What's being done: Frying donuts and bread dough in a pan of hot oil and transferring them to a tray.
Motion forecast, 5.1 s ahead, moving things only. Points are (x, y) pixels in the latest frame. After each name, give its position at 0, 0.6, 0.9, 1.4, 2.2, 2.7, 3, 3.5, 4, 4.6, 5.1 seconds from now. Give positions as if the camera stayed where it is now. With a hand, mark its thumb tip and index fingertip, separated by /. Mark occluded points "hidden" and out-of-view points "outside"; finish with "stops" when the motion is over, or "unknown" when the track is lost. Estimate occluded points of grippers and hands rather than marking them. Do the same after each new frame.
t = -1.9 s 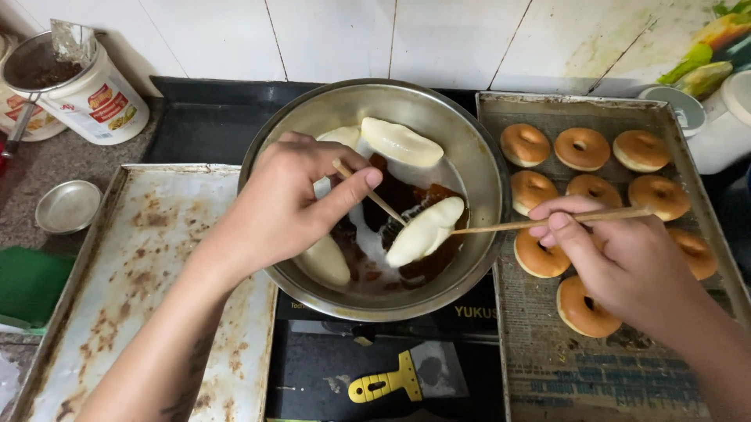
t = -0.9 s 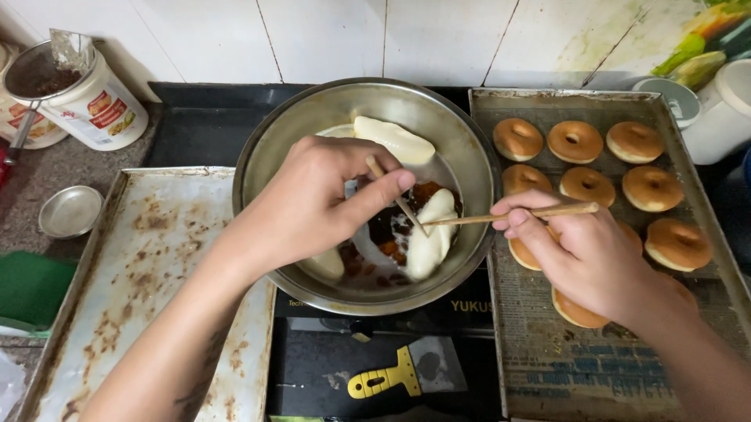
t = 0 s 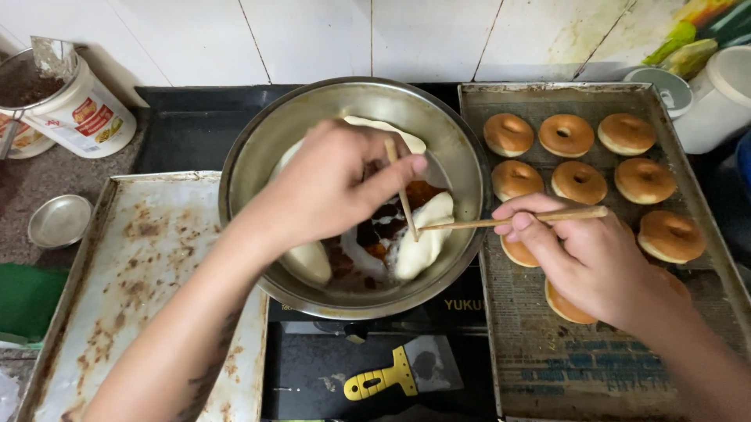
wooden chopstick: (401, 190) (369, 192) (238, 175) (174, 188) (323, 73) (361, 65) (363, 62) (369, 65) (375, 62) (333, 65) (125, 81)
wooden chopstick: (513, 220) (525, 215) (510, 203) (454, 171) (436, 135) (434, 133) (433, 133) (434, 133) (433, 133) (439, 129) (460, 113)
left hand: (415, 162)/(377, 197) (371, 170)/(362, 189) (219, 158)/(225, 176) (152, 185)/(149, 189) (322, 48)/(320, 69) (372, 36)/(354, 63) (376, 35)/(354, 64) (381, 37)/(361, 64) (394, 35)/(366, 67) (334, 47)/(332, 61) (97, 84)/(112, 91)
right hand: (520, 221)/(504, 218) (534, 220)/(513, 212) (519, 212)/(504, 198) (467, 179)/(451, 168) (445, 137)/(434, 135) (442, 133)/(434, 133) (441, 133)/(432, 135) (441, 133)/(432, 132) (440, 134)/(430, 133) (443, 130)/(427, 128) (461, 119)/(443, 95)

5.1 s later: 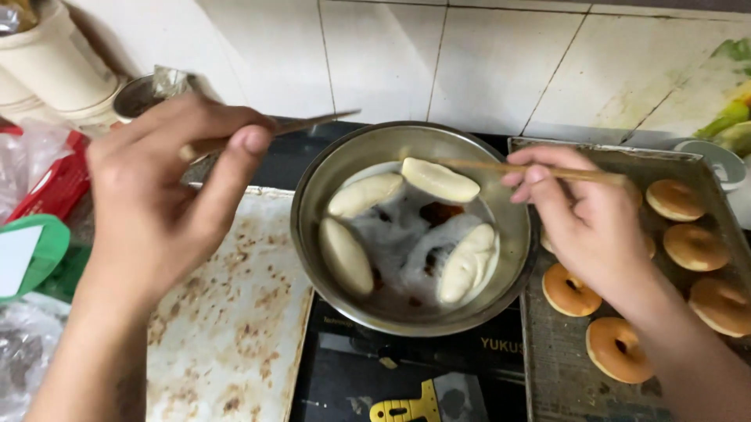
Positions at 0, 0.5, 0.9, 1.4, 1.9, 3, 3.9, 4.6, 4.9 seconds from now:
wooden chopstick: (272, 130) (273, 185) (340, 309) (277, 395) (250, 373) (224, 305) (390, 200) stops
wooden chopstick: (530, 171) (539, 190) (511, 274) outside (258, 378) (478, 231) (500, 208) (492, 215) (494, 215)
left hand: (255, 131)/(260, 137) (252, 235)/(257, 214) (335, 362)/(335, 330) outside outside (194, 356)/(204, 319) (385, 208)/(390, 197) stops
right hand: (531, 177)/(515, 154) (538, 204)/(528, 171) (507, 300)/(486, 267) outside outside/(262, 421) (488, 257)/(481, 276) (514, 216)/(500, 207) (507, 226)/(493, 217) (510, 224)/(497, 217)

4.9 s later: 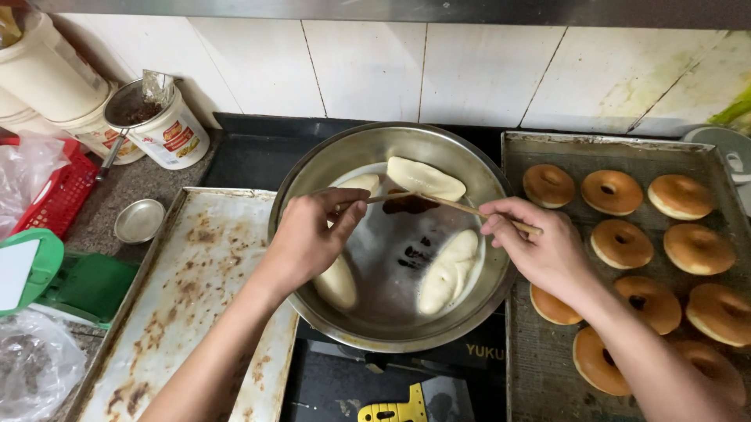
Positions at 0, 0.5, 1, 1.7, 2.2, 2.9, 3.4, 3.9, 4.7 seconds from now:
wooden chopstick: (368, 200) (369, 175) (374, 178) (376, 177) (374, 179) (350, 191) (256, 195) (227, 277) (292, 351)
wooden chopstick: (478, 212) (480, 206) (480, 206) (480, 206) (481, 205) (486, 213) (512, 211) (280, 324) (290, 359)
left hand: (360, 208)/(369, 196) (369, 181)/(374, 173) (370, 184)/(377, 177) (369, 183)/(375, 176) (368, 187)/(374, 180) (343, 200)/(352, 192) (228, 262)/(237, 238) (177, 382)/(181, 340) (302, 413)/(302, 387)
right hand: (493, 222)/(480, 214) (492, 212)/(479, 208) (488, 212)/(476, 208) (488, 214)/(476, 208) (494, 212)/(480, 206) (500, 222)/(485, 212) (513, 234)/(512, 201) (297, 380)/(266, 328) outside/(306, 411)

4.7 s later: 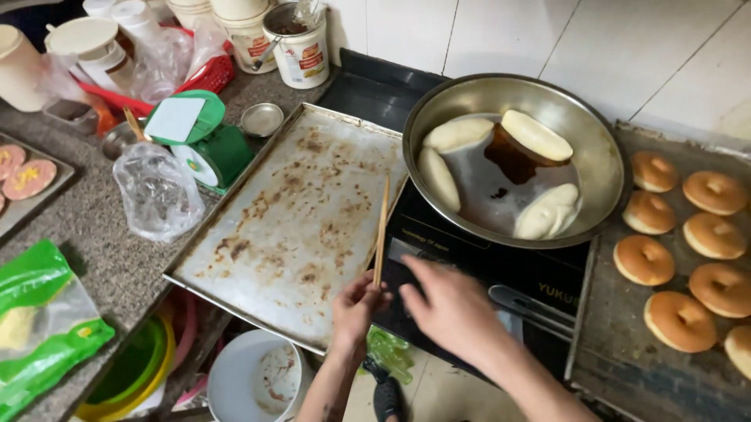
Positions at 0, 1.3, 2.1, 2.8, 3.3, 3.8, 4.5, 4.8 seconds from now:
wooden chopstick: (381, 234) (411, 226) (411, 226) hidden hidden hidden hidden hidden
wooden chopstick: (379, 240) (416, 228) (416, 228) hidden hidden hidden hidden hidden
metal tray of fried donuts: (710, 281) (678, 260) outside (265, 409) outside hidden outside outside
left hand: (375, 289)/(376, 273) (573, 300)/(545, 310) (611, 365)/(588, 355) outside outside unknown
right hand: (409, 290)/(407, 256) outside outside (489, 414)/(494, 384) outside outside outside outside

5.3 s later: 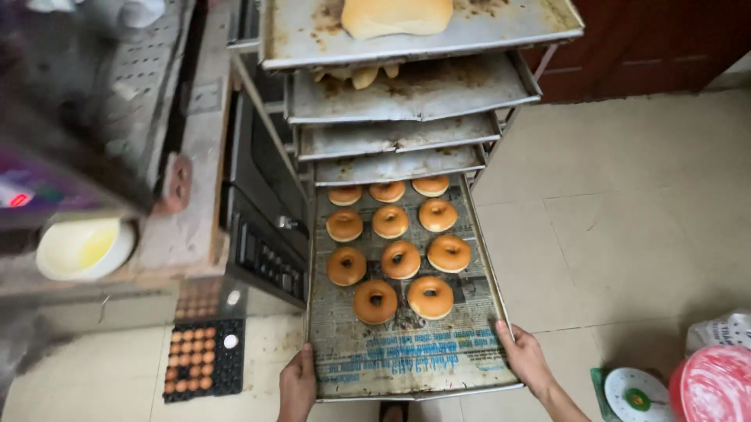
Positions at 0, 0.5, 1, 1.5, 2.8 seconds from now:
metal tray of fried donuts: (401, 272) (395, 248) (401, 257) (397, 254) hidden
left hand: (306, 347)/(314, 357) (300, 300)/(303, 299) (321, 280)/(332, 278) (320, 262)/(333, 261) outside
right hand: (500, 325)/(493, 333) (509, 280)/(508, 276) (465, 300)/(461, 293) (460, 273)/(459, 266) outside

